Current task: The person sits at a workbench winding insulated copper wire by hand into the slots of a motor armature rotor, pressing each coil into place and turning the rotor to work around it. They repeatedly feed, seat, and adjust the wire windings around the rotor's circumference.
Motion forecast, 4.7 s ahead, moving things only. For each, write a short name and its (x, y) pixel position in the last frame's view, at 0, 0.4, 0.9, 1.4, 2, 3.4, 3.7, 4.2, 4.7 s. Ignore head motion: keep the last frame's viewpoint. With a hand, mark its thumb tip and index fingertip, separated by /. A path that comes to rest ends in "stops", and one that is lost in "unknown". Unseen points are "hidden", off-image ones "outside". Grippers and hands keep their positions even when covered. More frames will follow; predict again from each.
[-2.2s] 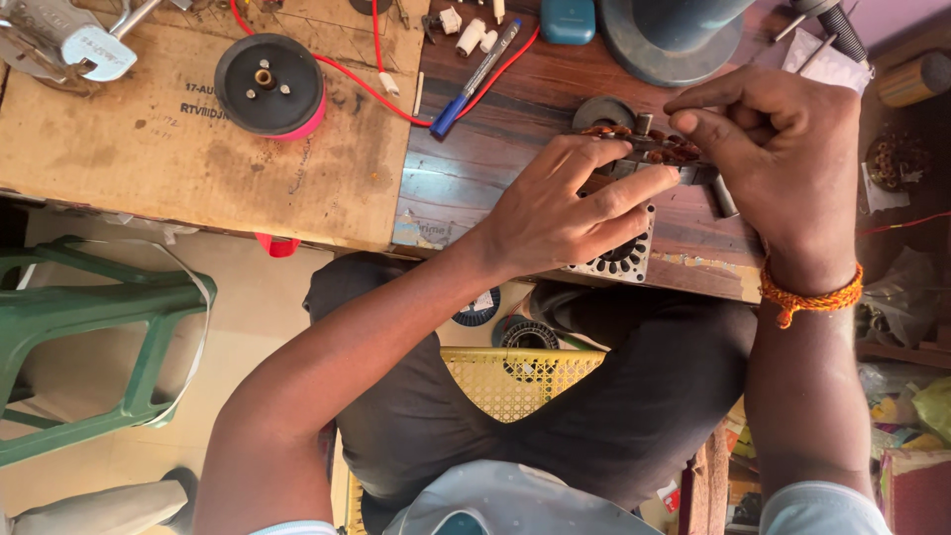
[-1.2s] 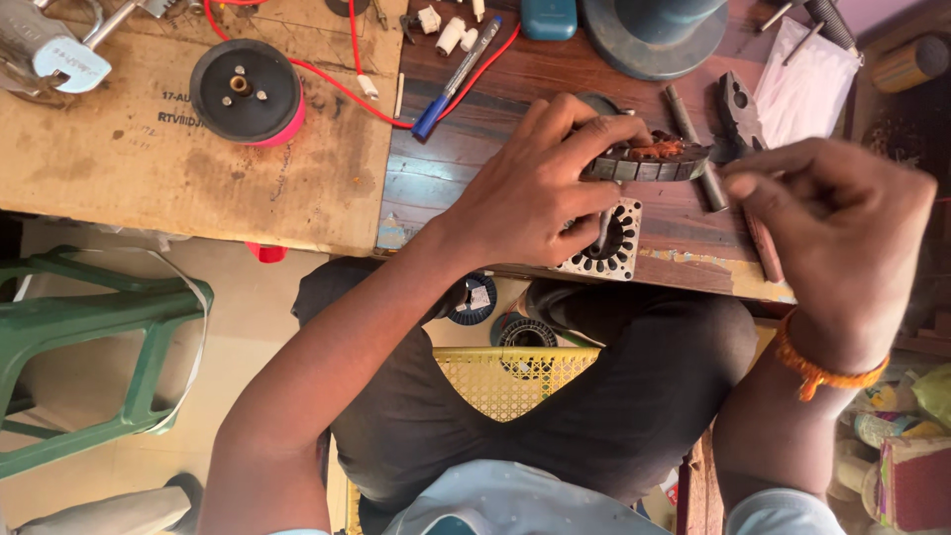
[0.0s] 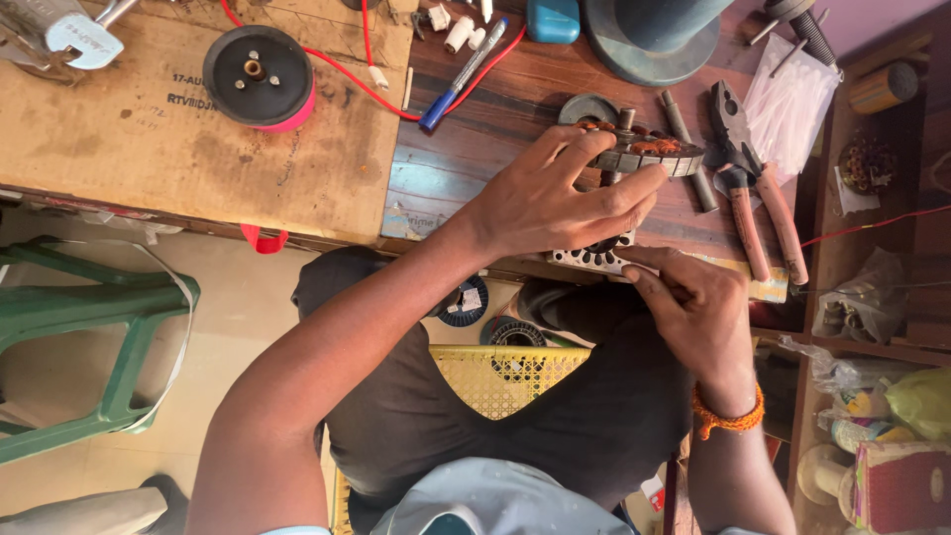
thin copper wire: (618, 259) (670, 245) (657, 128) (642, 102) (720, 146) (673, 225) (665, 163) (659, 116) (710, 127)
left hand: (629, 194)/(640, 180) (625, 181)/(641, 157) (623, 185)/(622, 173) (617, 189)/(614, 180) (604, 209)/(610, 195) (621, 188)/(642, 156) (623, 187)/(648, 147) (615, 181)/(616, 167) (608, 206)/(611, 194)
right hand: (631, 272)/(628, 250) (688, 251)/(681, 232) (672, 117)/(677, 110) (648, 90)/(655, 90) (737, 146)/(743, 138) (683, 221)/(681, 212) (677, 158)/(685, 158) (681, 111)/(674, 97) (719, 128)/(727, 119)

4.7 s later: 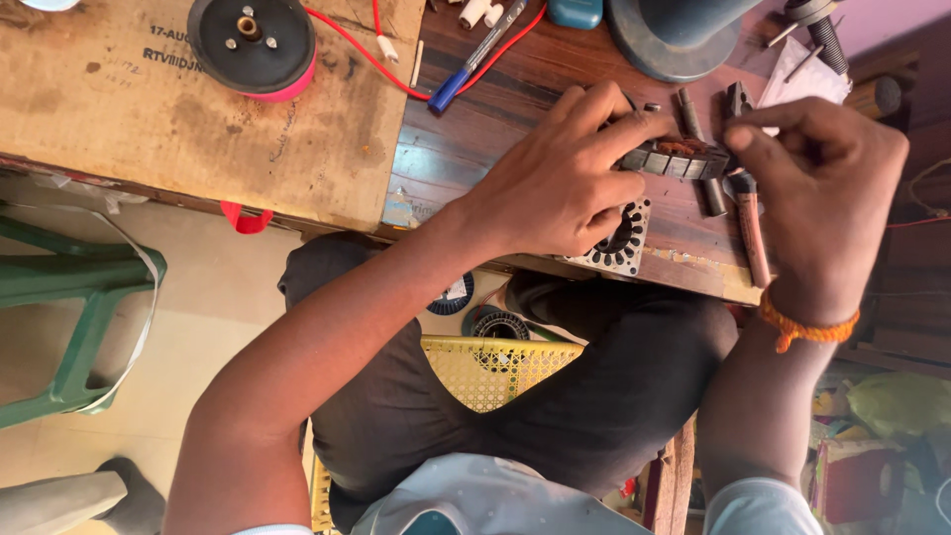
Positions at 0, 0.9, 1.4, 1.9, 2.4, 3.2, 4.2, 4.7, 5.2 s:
thin copper wire: (724, 129) (651, 205) (620, 237) (679, 215) (669, 131) (661, 124) (697, 198) (634, 231) (686, 191)
left hand: (614, 203)/(618, 191) (621, 216)/(613, 212) (635, 200)/(644, 183) (626, 186)/(643, 153) (631, 184)/(656, 157) (609, 196)/(607, 187) (608, 213)/(639, 190) (640, 195)/(658, 173) (627, 186)/(643, 164)
right hand: (733, 131)/(742, 122) (662, 214)/(674, 213) (633, 243)/(642, 238) (698, 217)/(708, 211) (687, 133)/(685, 121) (674, 116)/(681, 106) (714, 212)/(722, 200) (649, 241)/(653, 226) (705, 193)/(715, 191)

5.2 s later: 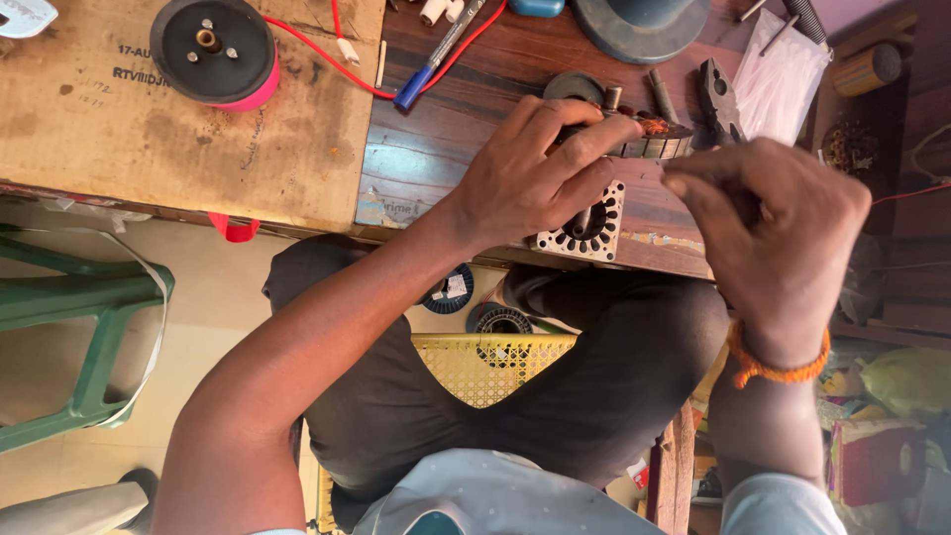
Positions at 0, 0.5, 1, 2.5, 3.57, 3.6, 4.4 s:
thin copper wire: (661, 172) (637, 92) (705, 138) (680, 189) (630, 93) (628, 94) (708, 129)
left hand: (606, 171)/(619, 148) (606, 168)/(598, 158) (593, 200)/(603, 182) (605, 181)/(603, 167) (595, 185)/(617, 169) (593, 185)/(618, 169) (585, 184)/(616, 105)
right hand: (680, 173)/(689, 169) (658, 92)/(660, 84) (716, 136)/(724, 128) (697, 197)/(704, 188) (642, 91)/(646, 83) (641, 91)/(645, 85) (717, 133)/(729, 129)

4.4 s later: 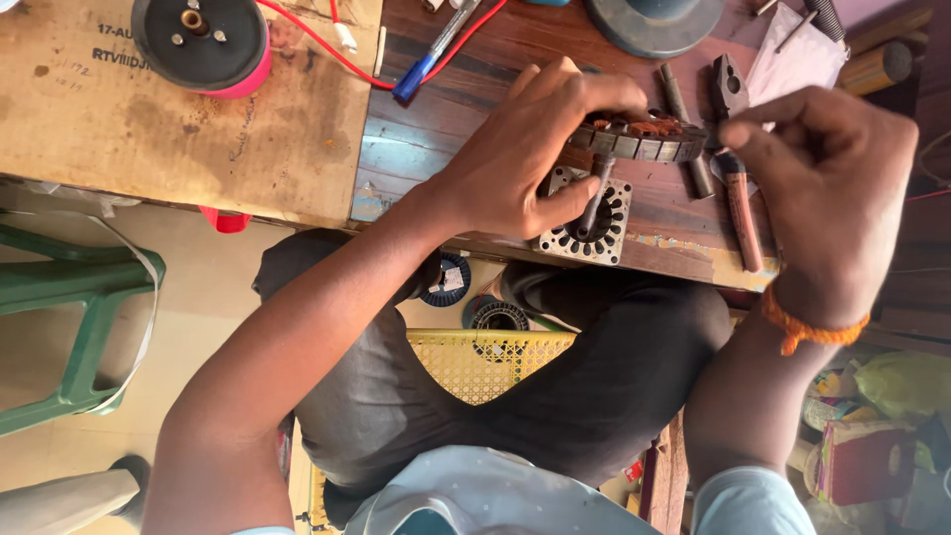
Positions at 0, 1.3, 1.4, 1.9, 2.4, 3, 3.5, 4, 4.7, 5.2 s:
thin copper wire: (719, 129) (612, 220) (632, 214) (659, 168) (659, 79) (707, 147) (641, 189) (616, 192) (635, 201) (664, 209)
left hand: (590, 183)/(626, 102) (606, 179)/(607, 167) (608, 176)/(598, 166) (615, 159)/(632, 126) (600, 175)/(580, 168) (597, 197)/(590, 190) (593, 211)/(572, 205) (580, 194)/(573, 199) (598, 188)/(628, 174) (607, 171)/(585, 166)
right hand: (729, 134)/(741, 130) (621, 226)/(637, 222) (641, 222)/(647, 206) (677, 174)/(681, 166) (682, 72)/(681, 65) (720, 147)/(737, 140) (653, 197)/(664, 192) (631, 199)/(633, 189) (637, 204)/(647, 199) (670, 209)/(678, 191)

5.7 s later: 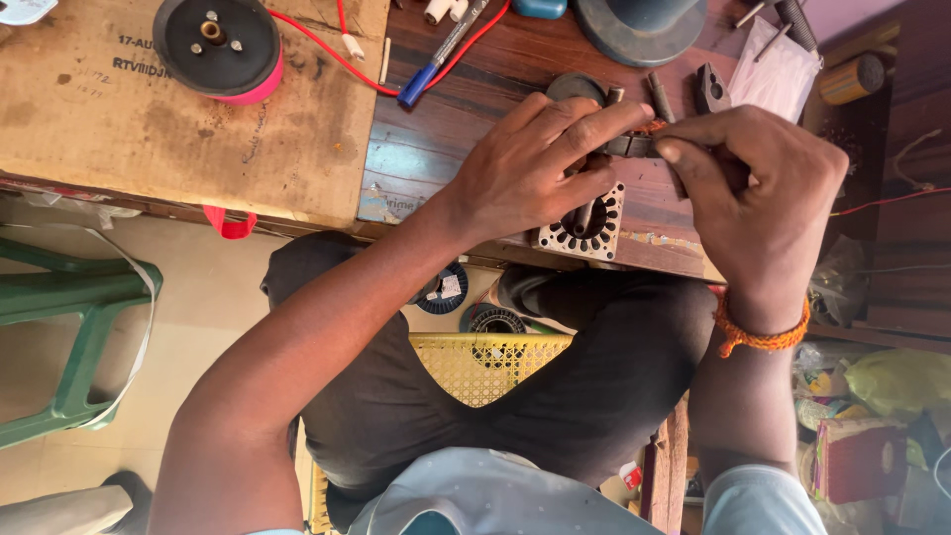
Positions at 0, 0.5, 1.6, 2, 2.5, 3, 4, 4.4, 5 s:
thin copper wire: (652, 141) (647, 89) (627, 191) (612, 218) (661, 200) (646, 120) (689, 161) (647, 190) (603, 221)
left hand: (607, 169)/(634, 122) (599, 176)/(601, 166) (592, 205)/(579, 198) (604, 191)/(633, 170) (591, 160)/(580, 156) (611, 169)/(628, 130) (597, 205)/(591, 199) (593, 212)/(577, 201) (590, 197)/(607, 177)
right hand: (671, 137)/(676, 129) (664, 96)/(670, 91) (636, 186)/(640, 176) (623, 219)/(634, 210) (674, 203)/(682, 191) (663, 122)/(678, 114) (702, 161)/(714, 150) (654, 189)/(661, 183) (616, 224)/(619, 215)

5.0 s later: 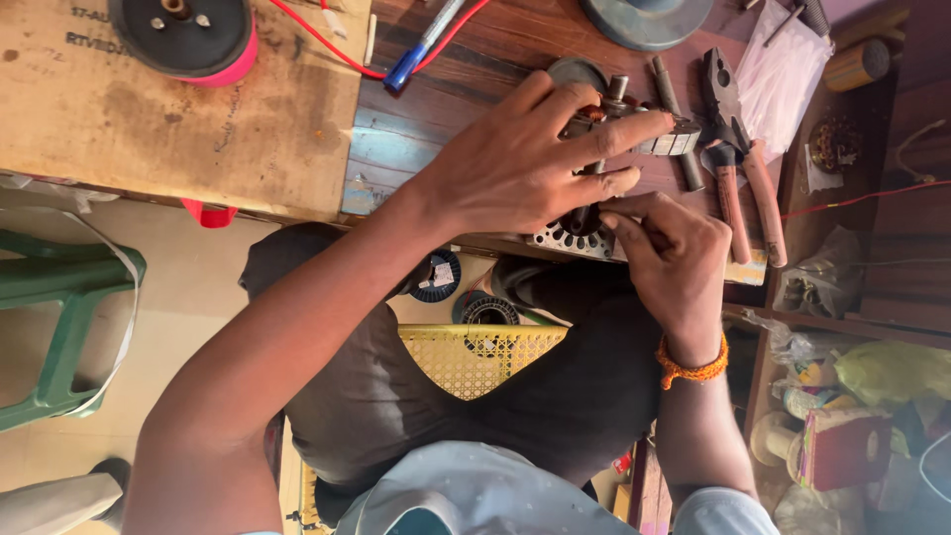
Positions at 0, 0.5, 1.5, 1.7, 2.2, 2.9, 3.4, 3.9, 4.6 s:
thin copper wire: (600, 213) (663, 204) (668, 57) (672, 63) (685, 145) (625, 209) (645, 205) (627, 222) (661, 99)
left hand: (588, 188)/(606, 167) (595, 155)/(590, 154) (607, 155)/(616, 155) (587, 161)/(651, 152) (588, 176)/(634, 97) (602, 160)/(653, 175) (601, 150)/(599, 146) (611, 151)/(592, 150) (615, 155)/(635, 140)
right hand: (613, 216)/(617, 206) (673, 203)/(679, 187) (682, 53)/(688, 47) (685, 57)/(692, 59) (698, 146)/(712, 142) (625, 200)/(635, 201) (655, 209)/(660, 197) (634, 225)/(635, 216) (682, 95)/(686, 81)

